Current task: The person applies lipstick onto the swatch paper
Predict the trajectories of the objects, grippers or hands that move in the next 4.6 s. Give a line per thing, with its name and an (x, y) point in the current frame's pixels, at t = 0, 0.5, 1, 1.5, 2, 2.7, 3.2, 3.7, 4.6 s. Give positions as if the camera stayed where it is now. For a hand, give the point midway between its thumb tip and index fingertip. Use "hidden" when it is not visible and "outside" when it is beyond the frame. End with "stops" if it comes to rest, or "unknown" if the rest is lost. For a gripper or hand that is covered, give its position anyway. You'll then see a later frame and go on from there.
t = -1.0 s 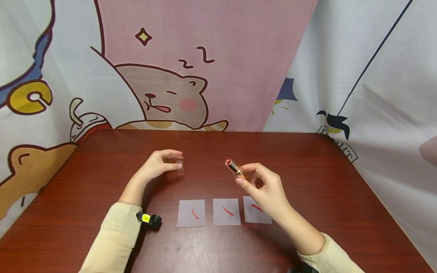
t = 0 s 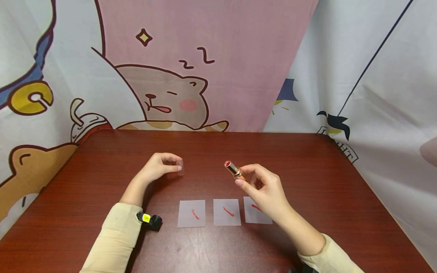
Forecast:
clear lipstick cap: (180, 168) (181, 166) (183, 160) (187, 155) (192, 152) (197, 152) (200, 153) (207, 157) (214, 162)
left hand: (186, 165) (186, 161) (188, 156) (191, 151) (194, 147) (198, 148) (200, 148) (205, 151) (214, 156)

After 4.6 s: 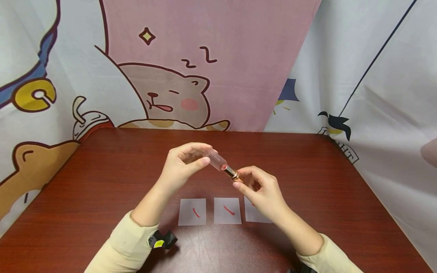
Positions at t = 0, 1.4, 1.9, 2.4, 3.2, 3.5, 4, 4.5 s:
clear lipstick cap: (216, 160) (225, 166) (228, 169) stops
left hand: (216, 155) (226, 163) (228, 165) (229, 167) (229, 166) (229, 165) (232, 163) (232, 164)

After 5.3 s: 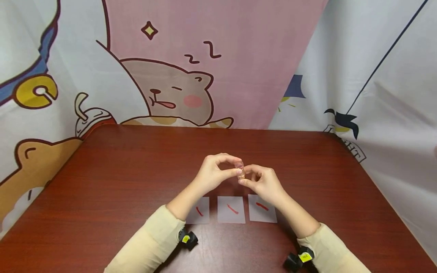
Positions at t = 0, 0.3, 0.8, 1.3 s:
clear lipstick cap: (240, 170) (247, 170) (257, 172) (260, 173)
red lipstick in gold tube: (241, 174) (247, 175) (257, 178) (260, 180)
left hand: (246, 167) (254, 167) (265, 169) (267, 171)
right hand: (245, 178) (250, 178) (259, 181) (262, 182)

